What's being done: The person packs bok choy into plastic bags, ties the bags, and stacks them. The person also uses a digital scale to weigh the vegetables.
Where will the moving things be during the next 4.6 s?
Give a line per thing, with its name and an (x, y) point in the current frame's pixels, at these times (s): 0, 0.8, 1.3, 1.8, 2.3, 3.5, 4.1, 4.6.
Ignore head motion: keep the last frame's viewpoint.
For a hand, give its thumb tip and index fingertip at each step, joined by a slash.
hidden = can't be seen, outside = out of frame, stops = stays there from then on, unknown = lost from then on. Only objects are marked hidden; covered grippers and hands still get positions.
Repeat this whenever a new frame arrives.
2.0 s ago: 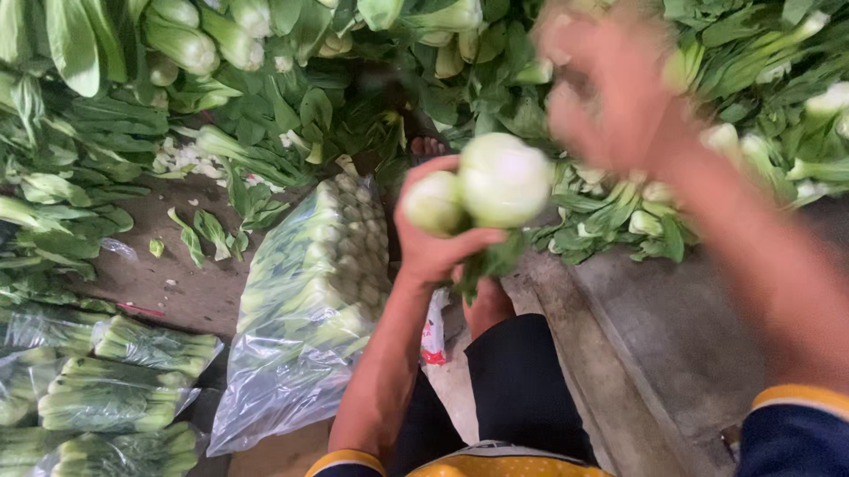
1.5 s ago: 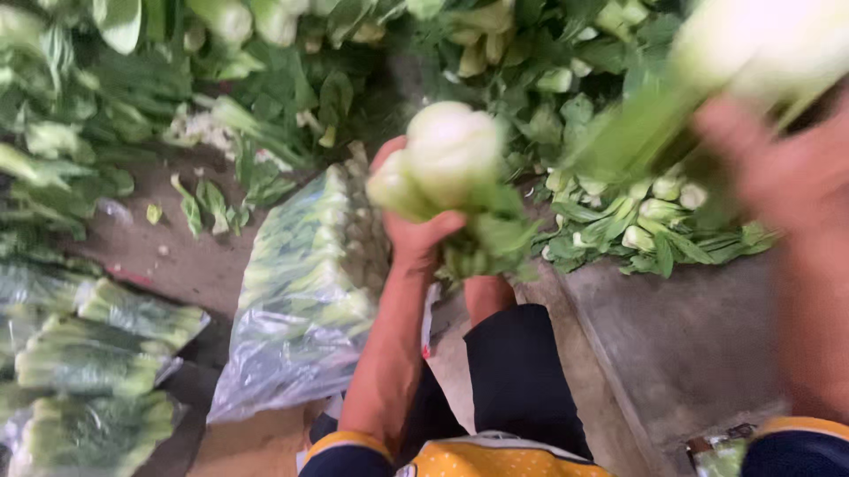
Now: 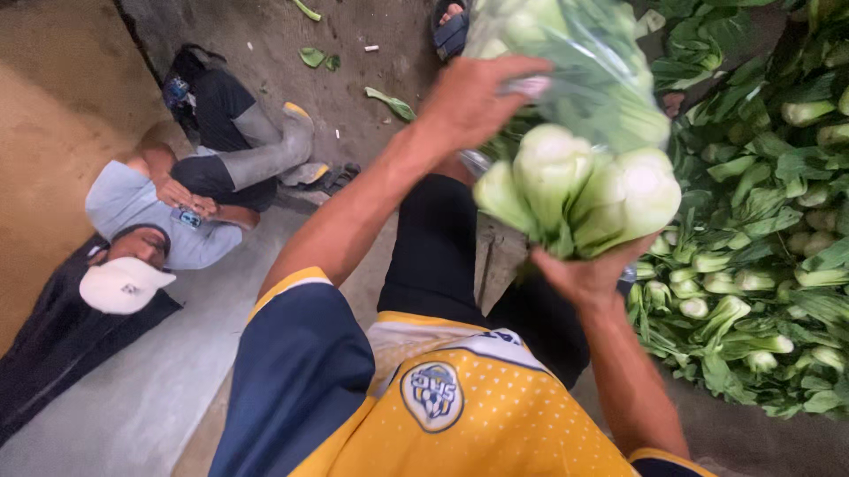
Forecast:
clear plastic bag of bok choy: (570, 73) (587, 146) (577, 177) (597, 162) (563, 143) (543, 90) (545, 61) outside
bunch of bok choy: (577, 196) (548, 165) (542, 177) hidden hidden hidden hidden hidden
left hand: (538, 93)/(548, 63) (543, 92)/(544, 89) (524, 103)/(520, 98) (519, 114)/(506, 110) (455, 183)/(455, 160) (445, 125)/(451, 114) (406, 18)/outside unknown
right hand: (534, 240)/(634, 210) (497, 199)/(551, 128) (568, 116)/(581, 105) (485, 125)/(500, 106) (489, 175)/(474, 142) (593, 206)/(603, 201) (647, 187)/(633, 210) outside

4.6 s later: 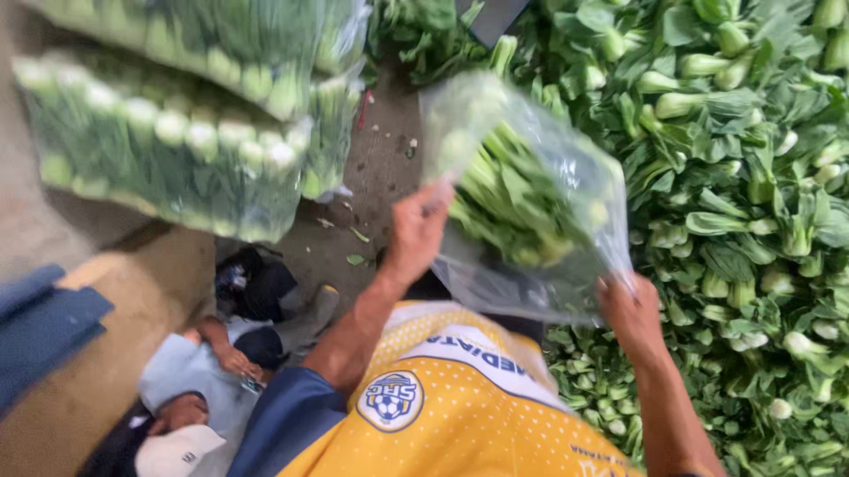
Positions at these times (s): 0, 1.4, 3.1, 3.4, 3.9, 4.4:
clear plastic bag of bok choy: (524, 192) outside stops
bunch of bok choy: hidden hidden (510, 117) (530, 123) (486, 142) (454, 165)
left hand: (448, 196)/(452, 185) (367, 25)/outside (523, 143)/(518, 105) (533, 145)/(522, 108) (486, 149)/(481, 129) (457, 166)/(449, 151)
right hand: (613, 277)/(604, 291) outside unknown

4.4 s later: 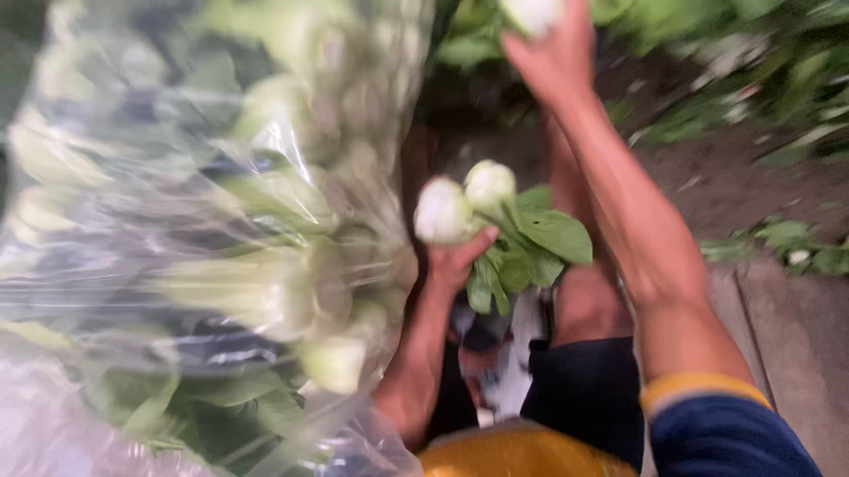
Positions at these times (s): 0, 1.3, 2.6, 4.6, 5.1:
clear plastic bag of bok choy: (219, 225) (219, 225) (219, 225) (212, 299) (200, 262)
bunch of bok choy: (488, 225) (520, 241) (258, 439) hidden hidden
left hand: (492, 231)/(472, 201) (534, 254)/(486, 183) (298, 447)/(272, 388) unknown

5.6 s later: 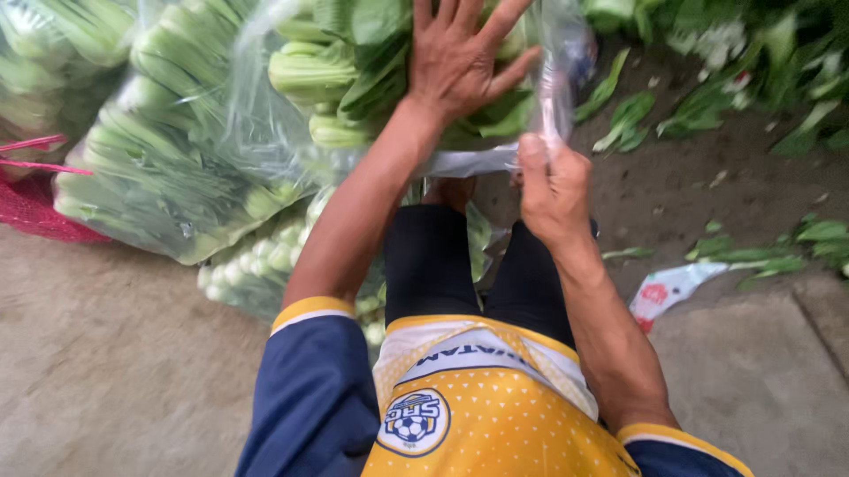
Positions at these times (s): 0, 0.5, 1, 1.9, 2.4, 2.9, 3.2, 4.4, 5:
clear plastic bag of bok choy: (405, 73) (428, 65) (420, 81) (420, 81) (420, 81) (420, 81) (420, 81) (402, 57) (431, 73)
bunch of bok choy: hidden hidden hidden hidden outside (681, 98) (758, 87) (355, 87) hidden
right hand: (527, 139)/(517, 160) (554, 174)/(548, 192) (529, 259)/(533, 276) outside outside outside (766, 125)/outside (329, 19)/outside (405, 257)/(385, 251)

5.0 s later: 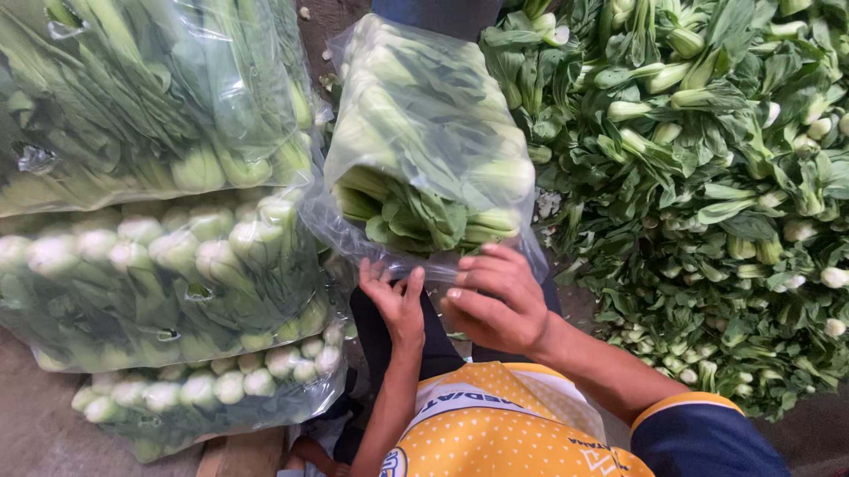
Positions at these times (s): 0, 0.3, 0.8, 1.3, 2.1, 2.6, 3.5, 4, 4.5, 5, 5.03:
clear plastic bag of bok choy: (424, 152) (415, 168) (472, 212) (477, 270) (496, 292) (482, 278) (449, 300) (457, 315) (450, 311) (447, 296) (447, 295)
left hand: (414, 273)/(370, 261) (372, 251)/(376, 246) (420, 303)/(421, 318) (475, 317)/(454, 319) (515, 263)/(487, 259) (488, 347)/(482, 349) (452, 356)/(436, 348) (421, 374)/(384, 376) (436, 346)/(397, 332) (425, 382)/(408, 355) (423, 378)/(407, 356)
right hand: (439, 295)/(452, 284) (477, 165)/(473, 163) (589, 189)/(620, 194) (537, 300)/(543, 300) (553, 357)/(562, 369) (451, 286)/(458, 295) (542, 320)/(535, 307) (502, 356)/(505, 327) (480, 331)/(469, 327) (498, 294)/(498, 285) (499, 297)/(497, 287)

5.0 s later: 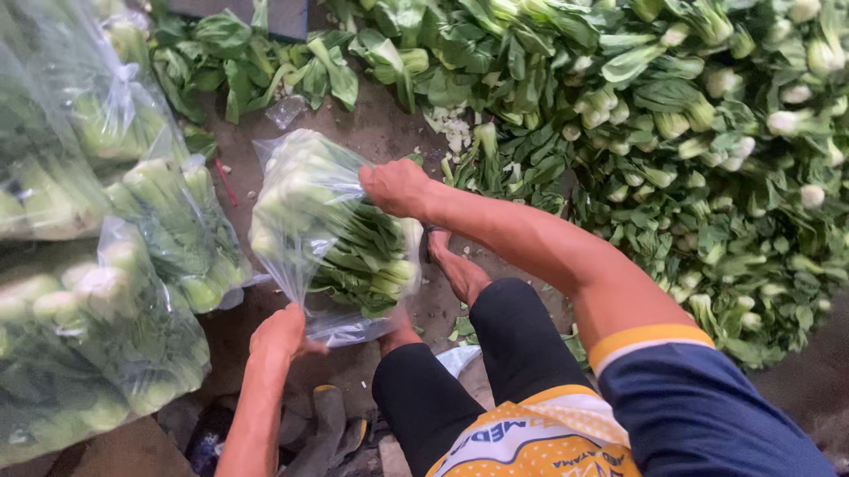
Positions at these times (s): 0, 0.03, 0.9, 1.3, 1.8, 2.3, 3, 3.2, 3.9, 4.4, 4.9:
clear plastic bag of bok choy: (334, 232) (335, 230) (335, 219) (332, 216) (343, 228) (355, 234) (395, 198) (390, 195) (381, 215) (377, 206) (384, 236)
left hand: (320, 347)/(295, 318) (317, 342)/(294, 319) (325, 315)/(309, 311) (319, 309)/(305, 309) (311, 306)/(298, 318) (394, 343)/(392, 347) (412, 236)/(402, 244) (405, 236)/(402, 245) (399, 264)/(396, 264) (403, 265)/(389, 238) (404, 273)/(399, 276)
right hand: (378, 191)/(376, 180) (380, 195)/(376, 183) (430, 185)/(442, 183) (403, 184)/(399, 178) (436, 208)/(448, 210) (425, 238)/(430, 250) (419, 254)/(402, 237) (393, 241)/(388, 215) (397, 286)/(386, 272) (414, 258)/(409, 241) (428, 287)/(432, 277)

